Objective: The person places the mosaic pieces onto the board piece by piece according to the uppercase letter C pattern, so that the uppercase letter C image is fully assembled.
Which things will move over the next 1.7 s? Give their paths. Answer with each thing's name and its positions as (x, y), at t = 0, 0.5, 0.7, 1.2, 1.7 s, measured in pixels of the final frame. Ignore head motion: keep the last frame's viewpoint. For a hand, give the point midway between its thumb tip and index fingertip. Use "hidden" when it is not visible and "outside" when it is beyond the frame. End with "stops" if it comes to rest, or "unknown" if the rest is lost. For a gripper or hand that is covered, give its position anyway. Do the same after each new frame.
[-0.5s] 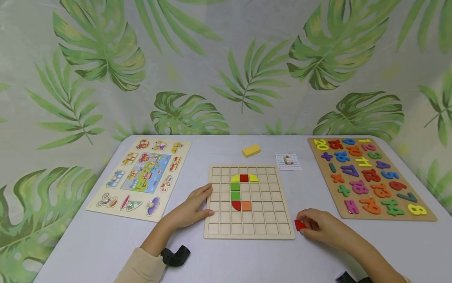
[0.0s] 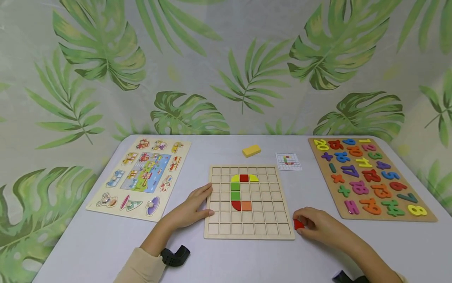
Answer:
red quarter-circle mosaic piece: (299, 224) (282, 205) (269, 201) (261, 203) (259, 204)
right hand: (297, 224) (281, 205) (269, 201) (260, 203) (260, 207)

